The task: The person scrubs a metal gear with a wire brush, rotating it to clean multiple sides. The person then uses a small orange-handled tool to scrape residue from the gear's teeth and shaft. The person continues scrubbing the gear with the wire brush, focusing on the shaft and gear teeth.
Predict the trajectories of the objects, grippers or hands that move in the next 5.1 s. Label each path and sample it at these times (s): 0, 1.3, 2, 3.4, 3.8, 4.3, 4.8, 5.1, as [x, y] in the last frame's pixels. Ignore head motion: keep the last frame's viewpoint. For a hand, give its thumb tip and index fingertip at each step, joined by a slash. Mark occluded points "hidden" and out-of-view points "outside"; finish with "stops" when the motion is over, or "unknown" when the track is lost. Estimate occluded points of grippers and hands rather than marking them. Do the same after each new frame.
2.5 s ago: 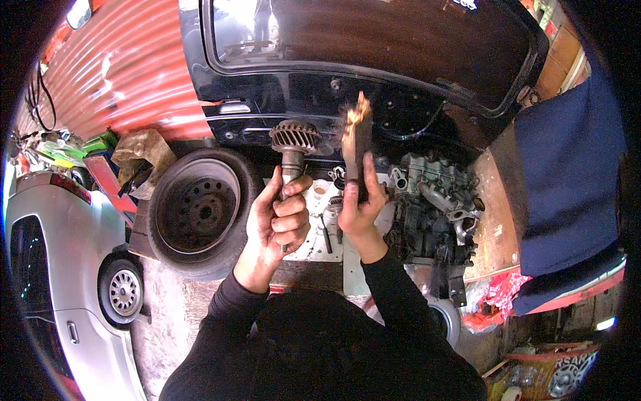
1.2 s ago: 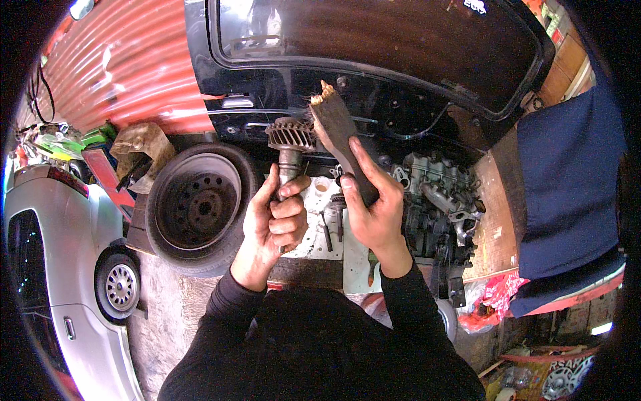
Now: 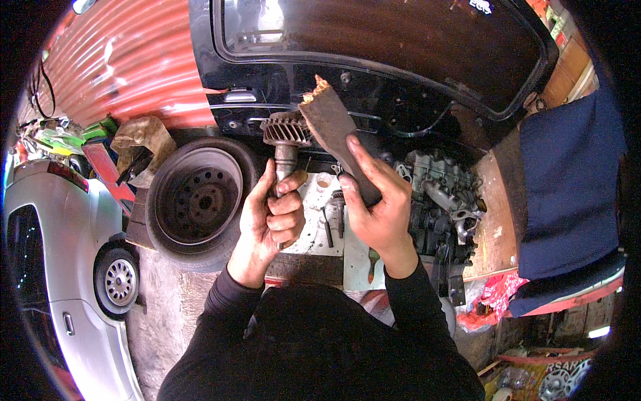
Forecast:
metal shaft with helical gear: [285, 168] [284, 172] [291, 173] [303, 178] [307, 174] [305, 164] [309, 166] [311, 170]
wooden wire brush: [338, 136] [330, 160] [348, 170] [346, 155] [343, 166] [349, 180] [351, 173] [346, 181]
left hand: [268, 160]/[276, 188] [267, 164]/[274, 188] [274, 164]/[281, 191] [296, 171]/[319, 191] [306, 172]/[312, 191] [308, 164]/[309, 181] [310, 168]/[307, 176] [313, 171]/[309, 180]
right hand: [345, 182]/[353, 140] [339, 198]/[340, 163] [349, 199]/[355, 171] [343, 196]/[359, 169] [339, 203]/[351, 177] [341, 205]/[354, 184] stops

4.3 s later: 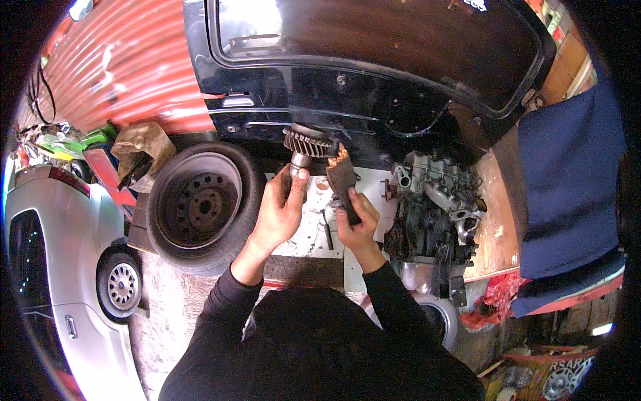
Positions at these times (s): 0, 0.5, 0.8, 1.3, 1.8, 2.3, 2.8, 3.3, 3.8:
metal shaft with helical gear: [298, 168] [303, 170] [306, 174] [301, 171] [293, 165] [297, 173] [318, 195] [307, 191] [303, 183]
wooden wire brush: [344, 182] [346, 176] [341, 184] [343, 185] [358, 179] [367, 162] [374, 153] [348, 192] [345, 191]
left hand: [301, 169]/[303, 185] [303, 172]/[301, 180] [307, 175]/[304, 184] [301, 169]/[302, 181] [278, 161]/[296, 182] [299, 180]/[296, 197] [320, 202]/[324, 202] [297, 188]/[311, 205] [289, 178]/[302, 202]
right hand: [336, 208]/[348, 187] [334, 204]/[344, 184] [336, 207]/[347, 185] [332, 211]/[344, 187] [344, 208]/[358, 183] [344, 188]/[357, 168] [333, 185]/[346, 177] [346, 216]/[360, 189] [338, 210]/[348, 184]

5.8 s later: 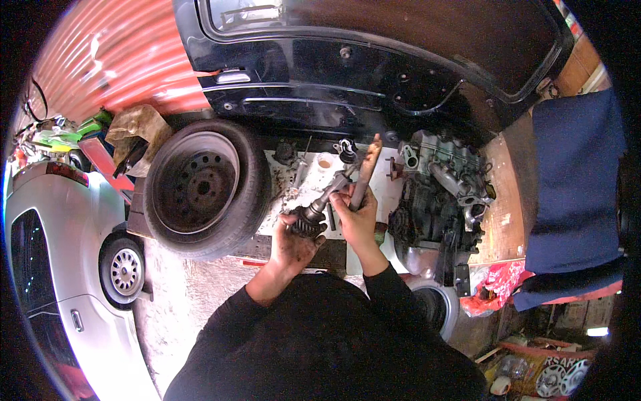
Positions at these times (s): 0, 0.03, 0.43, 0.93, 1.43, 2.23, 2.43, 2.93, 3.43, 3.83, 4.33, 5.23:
metal shaft with helical gear: [320, 203] [321, 203] [322, 204] [315, 204] [309, 194] [305, 195] [306, 197] [312, 193] [308, 193] [305, 192] [303, 194] [305, 189]
wooden wire brush: [366, 173] [368, 174] [364, 165] [356, 183] [342, 194] [330, 192] [340, 184] [342, 183] [349, 180] [326, 202] [330, 201] [347, 174]
left hand: [293, 214]/[309, 209] [296, 215]/[312, 209] [295, 210]/[319, 214] [301, 222]/[299, 210] [293, 216]/[291, 204] [298, 208]/[297, 199] [290, 211]/[300, 208] [290, 202]/[309, 202] [295, 215]/[296, 199] [294, 213]/[295, 192] [293, 215]/[290, 198] [288, 211]/[293, 193]
right hand: [333, 196]/[346, 190] [332, 194]/[346, 188] [332, 191]/[341, 180] [357, 214]/[349, 185] [352, 221]/[343, 193] [335, 212]/[328, 189] [344, 203]/[343, 178] [343, 203]/[335, 182] [349, 203]/[344, 178] [336, 220]/[326, 194] [337, 221]/[327, 196] [344, 201]/[339, 172]

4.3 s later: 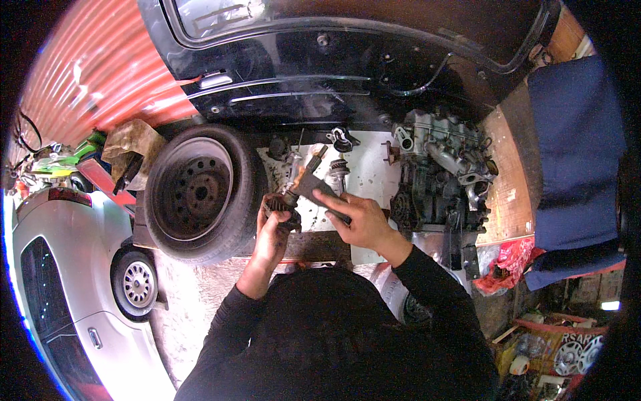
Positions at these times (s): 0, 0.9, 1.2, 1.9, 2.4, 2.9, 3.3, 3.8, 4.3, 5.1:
metal shaft with helical gear: [294, 191] [296, 186] [300, 191] [290, 194] [291, 193] [316, 188] [313, 202] [319, 207] [325, 209] [328, 206]
wooden wire brush: [322, 195] [335, 167] [341, 171] [363, 148] [335, 178] [365, 165] [355, 160] [344, 198] [367, 198] [355, 205]
left hand: [286, 214]/[282, 197] [280, 211]/[285, 191] [269, 208]/[297, 196] [276, 226]/[276, 206] [294, 224]/[274, 199] [325, 225]/[295, 186] [289, 212]/[306, 212] [320, 227]/[305, 215] [325, 232]/[308, 219] [305, 218]/[323, 216]
right hand: [332, 216]/[317, 191] [336, 194]/[326, 166] [344, 196]/[334, 173] [358, 171]/[363, 137] [332, 204]/[341, 167] [332, 175]/[334, 173] [349, 185]/[357, 162] [354, 219]/[340, 192] [387, 201]/[379, 173] [368, 218]/[351, 205]

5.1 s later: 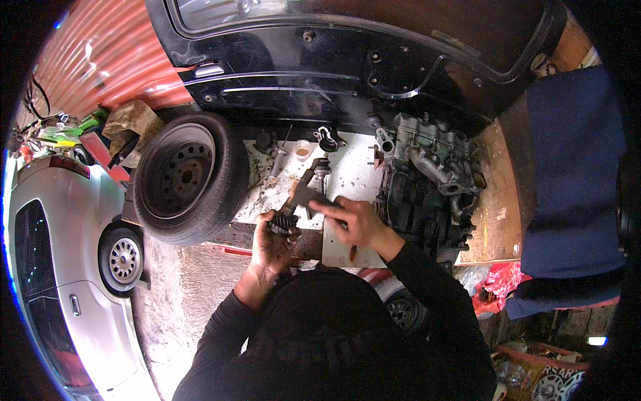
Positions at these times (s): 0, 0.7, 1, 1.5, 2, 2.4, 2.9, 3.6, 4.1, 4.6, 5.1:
metal shaft with helical gear: [291, 200] [268, 192] [254, 187] [256, 183] [260, 188] [259, 189] [264, 193] [256, 194] [259, 195] [254, 191] [257, 187]
wooden wire brush: [319, 203] [336, 148] [271, 189] [275, 185] [291, 176] [276, 192] [306, 161] [294, 134] [310, 142] [280, 173] [257, 201]
left hand: [267, 209]/[286, 210] [252, 210]/[254, 200] [255, 214]/[239, 196] [230, 190]/[248, 187] [233, 196]/[257, 199] [233, 200]/[249, 196] [253, 222]/[245, 204] [224, 207]/[264, 205] [231, 209]/[258, 209] [225, 208]/[249, 200] [227, 201]/[252, 198]
right hand: [332, 218]/[313, 201] [336, 173]/[327, 147] [284, 212]/[269, 186] [288, 205]/[270, 183] [303, 195]/[286, 176] [295, 210]/[276, 190] [278, 181]/[288, 173] [261, 176]/[280, 146] [312, 175]/[304, 142] [290, 205]/[271, 176] [281, 223]/[253, 202]

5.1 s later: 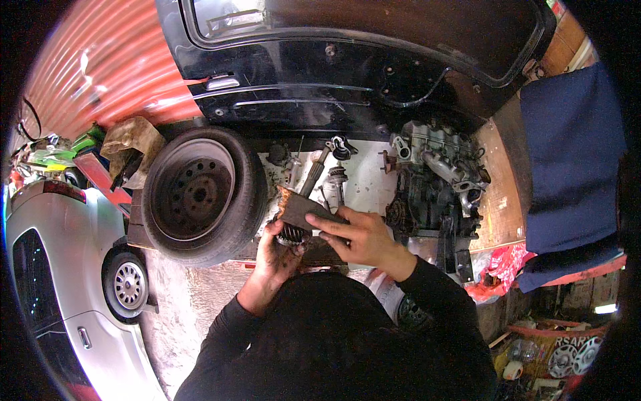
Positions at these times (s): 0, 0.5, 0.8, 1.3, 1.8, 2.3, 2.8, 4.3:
metal shaft with helical gear: [301, 200] [298, 204] [294, 204] [295, 199] [302, 206] [316, 217] [305, 213] [320, 200]
wooden wire brush: [311, 214] [315, 210] [353, 154] [352, 176] [353, 176] [358, 175] [344, 144] [354, 185]
left hand: [274, 217]/[294, 211] [282, 224]/[286, 214] [297, 228]/[277, 213] [291, 217]/[276, 206] [286, 221]/[288, 214] [317, 245]/[294, 227] [289, 263]/[280, 195] [295, 209]/[320, 214]
right hand: [332, 232]/[311, 215] [332, 227]/[315, 207] [355, 178]/[348, 149] [351, 199]/[349, 170] [351, 198]/[358, 164] [336, 195]/[336, 197] [314, 193]/[321, 178] [364, 208]/[352, 185]

